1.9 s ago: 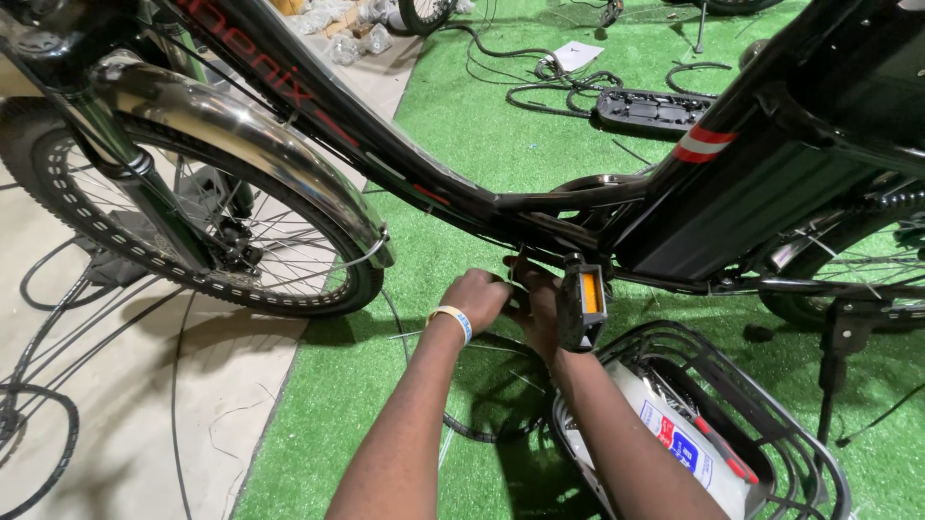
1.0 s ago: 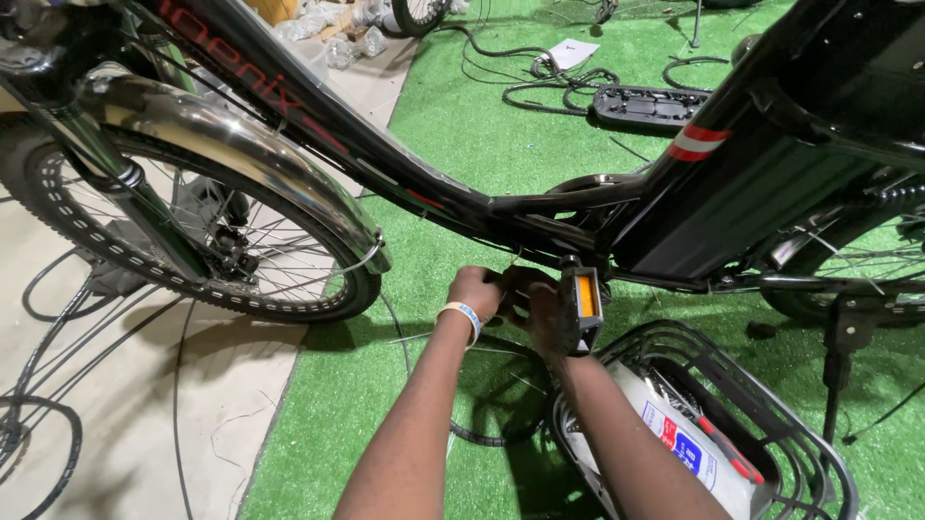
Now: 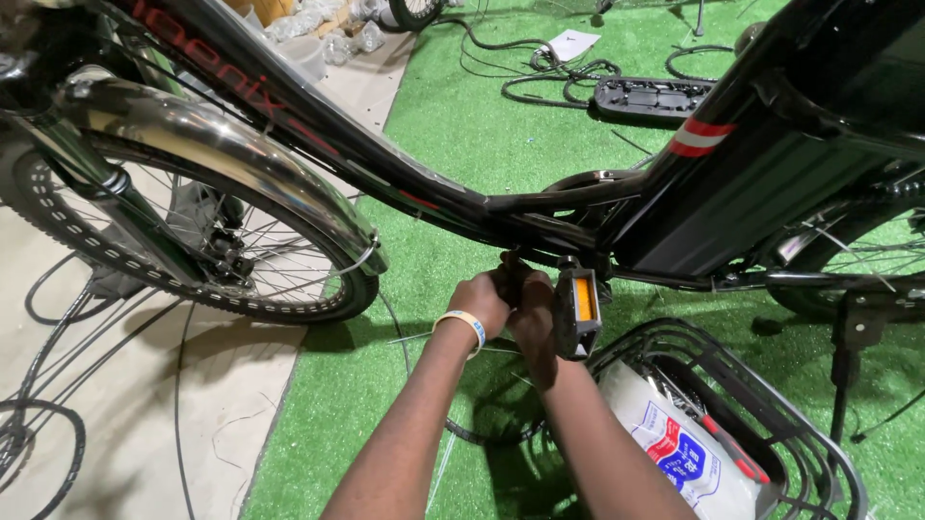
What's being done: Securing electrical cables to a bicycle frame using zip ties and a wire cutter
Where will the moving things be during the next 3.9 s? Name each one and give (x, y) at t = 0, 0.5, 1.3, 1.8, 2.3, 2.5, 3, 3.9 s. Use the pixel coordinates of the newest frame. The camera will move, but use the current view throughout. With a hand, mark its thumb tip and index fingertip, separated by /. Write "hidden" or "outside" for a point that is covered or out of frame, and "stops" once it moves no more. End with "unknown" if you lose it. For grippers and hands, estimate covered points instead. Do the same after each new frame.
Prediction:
red-handled scissors: (728, 448) (728, 448) (728, 448) (711, 424) (735, 426) (619, 412) (548, 392) hidden
left hand: (497, 303)/(500, 303) (493, 311)/(494, 312) (490, 306)/(494, 309) (541, 379)/(534, 370) (566, 379)/(539, 373) (552, 367)/(545, 369) (518, 308)/(517, 304) (504, 272)/(504, 264)
right hand: (507, 280)/(490, 273) (498, 286)/(487, 282) (527, 312)/(538, 294) (696, 434)/(715, 431) (722, 422)/(750, 431) (625, 416)/(644, 414) (562, 411)/(556, 394) (599, 348)/(603, 346)

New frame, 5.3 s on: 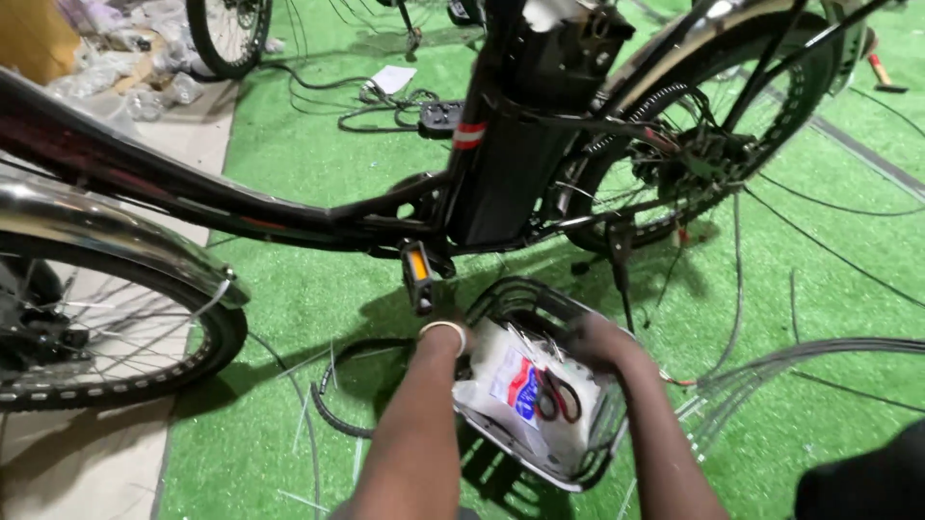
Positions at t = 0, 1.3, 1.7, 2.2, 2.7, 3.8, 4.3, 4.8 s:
black wire basket: (542, 383) (566, 335) (560, 358) (576, 344) (574, 343) (559, 342) stops
white plastic bag with red and blue label: (520, 390) (520, 390) (520, 390) (537, 360) (564, 361) stops
white zip tie: hidden hidden hidden hidden hidden (592, 223) (578, 200) hidden
left hand: (462, 340)/(456, 338) (496, 364)/(490, 373) (539, 386)/(486, 371) (591, 364)/(560, 342) (586, 260)/(566, 257) (558, 203)/(552, 209) (565, 210)/(576, 226) (560, 212)/(541, 216)
right hand: (563, 363)/(571, 354) (576, 314)/(568, 312) (601, 348)/(593, 338) (622, 363)/(613, 360) (601, 359)/(608, 366) (629, 220)/(631, 207) (594, 172)/(590, 181) (586, 169)/(580, 167)

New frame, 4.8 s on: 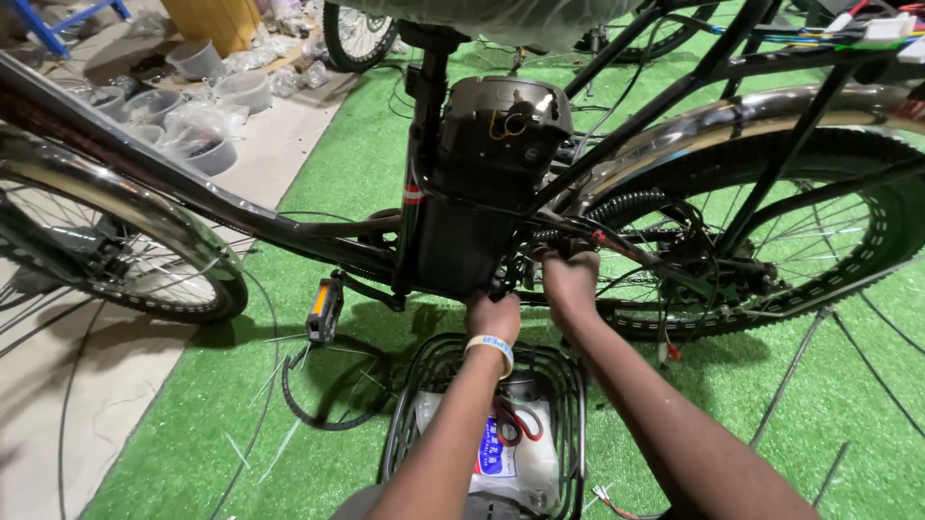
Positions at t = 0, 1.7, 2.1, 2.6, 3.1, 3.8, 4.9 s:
white zip tie: hidden hidden hidden (513, 277) (514, 289) (521, 266) (512, 347)
left hand: (511, 294)/(501, 290) (508, 275)/(512, 281) (506, 280)/(504, 281) (511, 279)/(515, 282) (492, 267)/(500, 275) (487, 280)/(489, 273) (495, 284)/(505, 309)
right hand: (543, 259)/(542, 255) (556, 264)/(548, 262) (521, 257)/(525, 266) (527, 290)/(526, 326) (531, 312)/(532, 304) (569, 263)/(575, 263) (508, 324)/(510, 326)

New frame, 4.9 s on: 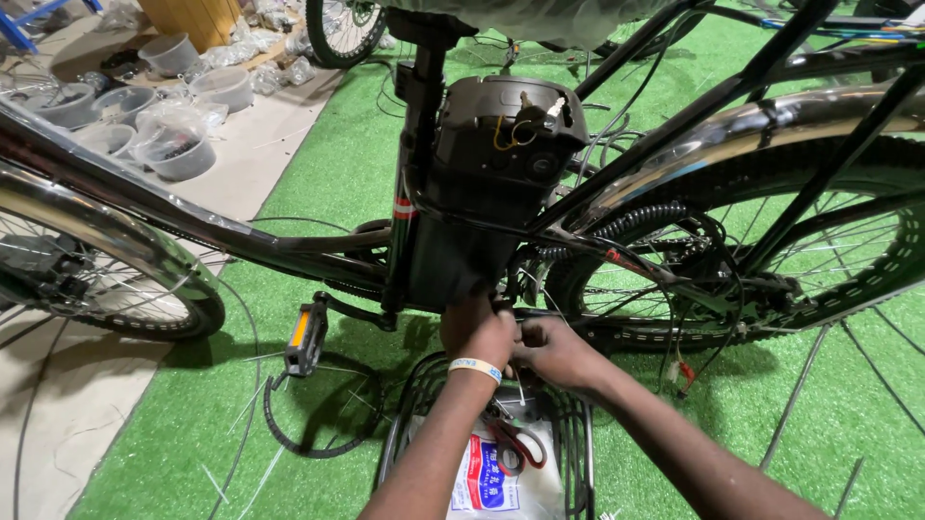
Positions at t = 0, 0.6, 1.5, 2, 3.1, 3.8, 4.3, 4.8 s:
white zip tie: (519, 378) (528, 367) hidden hidden hidden hidden hidden (524, 286)
left hand: (500, 309)/(510, 335) (498, 304)/(491, 305) (501, 312)/(496, 314) (498, 308)/(501, 312) (487, 285)/(487, 288) (498, 289)/(489, 294) (494, 317)/(487, 307) (517, 312)/(509, 299)
right hand: (513, 352)/(516, 355) (524, 349)/(521, 344) (527, 349)/(514, 343) (531, 345)/(523, 346) (553, 293)/(565, 273) (537, 308)/(538, 311) (530, 294)/(535, 285) (534, 302)/(539, 296)

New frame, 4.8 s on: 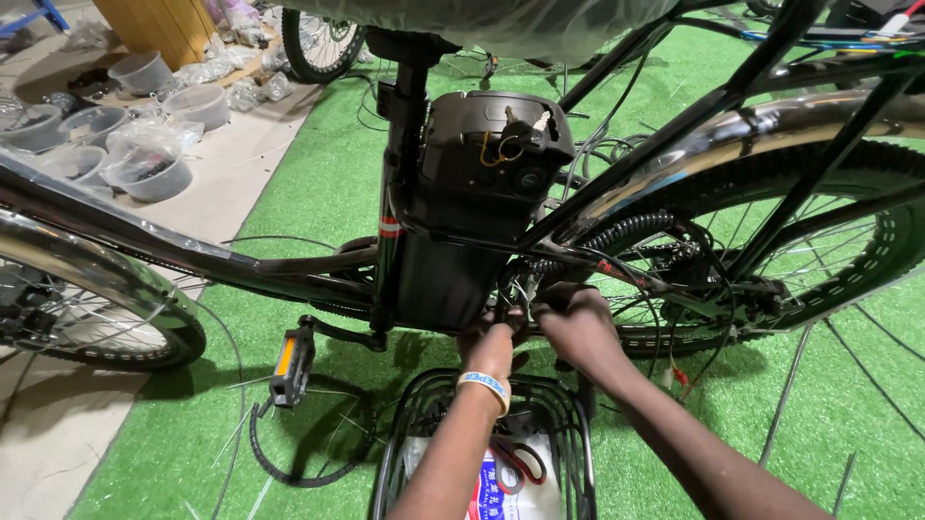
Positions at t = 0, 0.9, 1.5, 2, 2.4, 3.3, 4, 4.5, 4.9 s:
left hand: (516, 325)/(507, 312) (509, 322)/(502, 310) (512, 315)/(501, 304) (510, 311)/(504, 303) (514, 330)/(507, 317) (523, 330)/(514, 316) (537, 330)/(534, 339) (534, 342)/(521, 353) (533, 348)/(518, 348)
right hand: (533, 315)/(537, 308) (528, 306)/(528, 294) (528, 316)/(525, 309) (538, 299)/(525, 307) (537, 296)/(526, 302) (545, 292)/(537, 298) (521, 308)/(526, 305) (529, 296)/(540, 299) (529, 298)/(541, 311)

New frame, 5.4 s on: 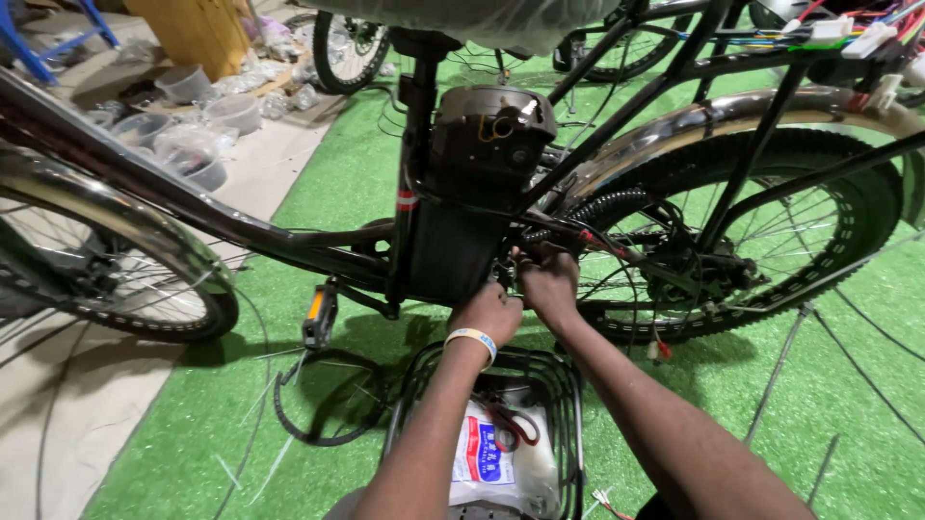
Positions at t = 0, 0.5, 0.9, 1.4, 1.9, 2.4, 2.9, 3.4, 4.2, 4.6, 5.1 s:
red-handled scissors: (509, 423) (509, 423) (509, 423) (509, 423) (509, 423) (509, 423) (509, 423) (509, 423) (509, 423) (494, 418) (476, 417)
white zip tie: hidden hidden (505, 271) (505, 275) hidden hidden hidden (512, 262) (520, 284) stops
left hand: (516, 305)/(505, 308) (496, 292)/(497, 287) (509, 296)/(507, 292) (506, 302)/(502, 294) (502, 299)/(506, 295) (493, 276)/(493, 285) (495, 266)/(490, 285) (502, 262)/(496, 276) (491, 281)/(484, 288) (481, 291)/(471, 288) (478, 281)/(464, 287)
right hand: (520, 254)/(525, 257) (518, 263)/(520, 261) (510, 277)/(521, 283) (528, 277)/(525, 282) (494, 260)/(491, 257) (509, 285)/(517, 277) (524, 291)/(534, 283) (540, 298)/(542, 290) (494, 385)/(517, 381) (505, 438)/(521, 433) (479, 428)/(479, 437)

